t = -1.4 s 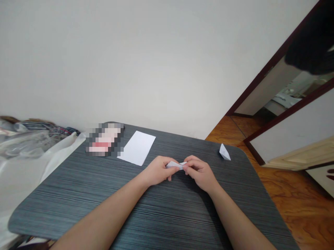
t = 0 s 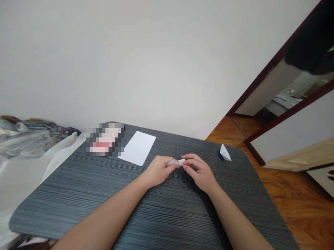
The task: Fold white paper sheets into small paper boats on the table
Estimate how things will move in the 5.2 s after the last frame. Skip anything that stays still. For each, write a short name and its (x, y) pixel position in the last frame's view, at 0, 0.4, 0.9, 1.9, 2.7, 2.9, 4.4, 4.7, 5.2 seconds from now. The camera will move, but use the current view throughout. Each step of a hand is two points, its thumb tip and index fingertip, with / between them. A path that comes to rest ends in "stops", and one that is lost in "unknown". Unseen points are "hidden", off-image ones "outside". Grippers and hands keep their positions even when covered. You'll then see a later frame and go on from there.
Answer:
left hand: (178, 164)/(178, 171) (179, 166)/(180, 171) (181, 168)/(181, 169) (179, 165)/(179, 169) (179, 165)/(180, 168) (178, 165)/(179, 167) (179, 166)/(180, 168) (179, 167)/(180, 163) (181, 168)/(180, 167)

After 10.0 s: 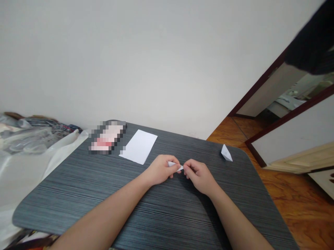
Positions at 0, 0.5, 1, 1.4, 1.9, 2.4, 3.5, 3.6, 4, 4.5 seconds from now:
partly folded white paper: (176, 166) (176, 167) (176, 166) (177, 165) (178, 164) (180, 166) (183, 167) (183, 166) (185, 165) (183, 161)
left hand: (181, 166)/(180, 171) (180, 167)/(181, 171) (181, 167)/(181, 170) (178, 159)/(179, 164) (178, 158)/(178, 157) (179, 163)/(182, 157) (184, 171)/(185, 160) (184, 169)/(185, 158) (183, 168)/(185, 158) (179, 161)/(181, 151)
right hand: (186, 167)/(185, 173) (184, 168)/(184, 174) (185, 168)/(185, 175) (189, 166)/(190, 172) (189, 166)/(190, 172) (187, 166)/(186, 168) (186, 167)/(186, 166) (188, 165)/(186, 163) (187, 166)/(184, 160) (191, 165)/(184, 158)

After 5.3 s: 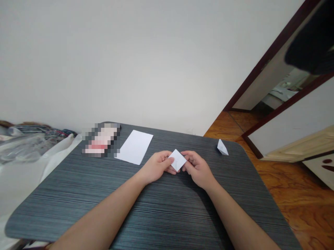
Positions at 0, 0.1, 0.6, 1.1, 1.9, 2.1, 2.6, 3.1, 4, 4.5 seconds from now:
partly folded white paper: (177, 160) (177, 160) (177, 163) (177, 163) (177, 167) (179, 169) (179, 171) (176, 162) stops
left hand: (176, 159)/(179, 161) (176, 159)/(179, 161) (178, 161)/(181, 163) (178, 162)/(179, 163) (180, 170)/(180, 172) (180, 172)/(179, 174) (179, 174)/(178, 176) (178, 165)/(179, 167) stops
right hand: (185, 162)/(181, 155) (186, 162)/(182, 156) (184, 161)/(182, 165) (184, 160)/(184, 166) (182, 163)/(182, 168) (181, 163)/(180, 167) (183, 162)/(181, 167) (184, 161)/(183, 166) (184, 161)/(186, 170) (183, 161)/(185, 171)

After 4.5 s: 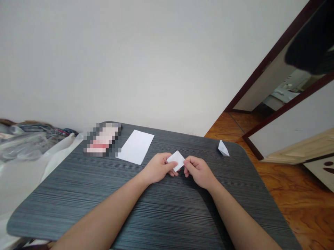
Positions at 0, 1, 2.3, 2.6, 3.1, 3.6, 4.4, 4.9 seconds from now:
partly folded white paper: (176, 160) (179, 164) (181, 172) (178, 166) (178, 163) (179, 160) (179, 158) (179, 157)
left hand: (179, 164)/(179, 165) (178, 160)/(179, 169) (180, 165)/(178, 174) (178, 161)/(177, 170) (177, 159)/(177, 166) (175, 157)/(177, 165) (179, 162)/(177, 164) (180, 165)/(179, 163)

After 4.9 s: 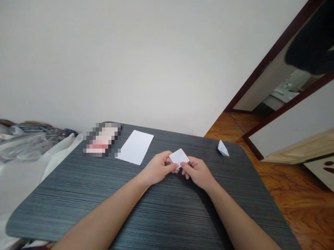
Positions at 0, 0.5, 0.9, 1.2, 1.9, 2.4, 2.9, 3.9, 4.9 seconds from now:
partly folded white paper: (179, 158) (178, 162) (176, 164) (175, 163) (176, 166) (178, 167) (178, 166) (177, 166) (179, 162)
left hand: (179, 165)/(178, 164) (176, 158)/(176, 164) (176, 158)/(176, 164) (174, 157)/(173, 164) (176, 159)/(177, 169) (177, 160)/(178, 170) (180, 165)/(182, 168) (178, 161)/(178, 168) (178, 163)/(183, 164)
right hand: (182, 164)/(181, 168) (180, 167)/(181, 173) (183, 164)/(185, 173) (182, 166)/(181, 160) (183, 165)/(182, 168) (185, 162)/(184, 167) (186, 162)/(186, 166) (183, 163)/(181, 160) (185, 162)/(184, 161)

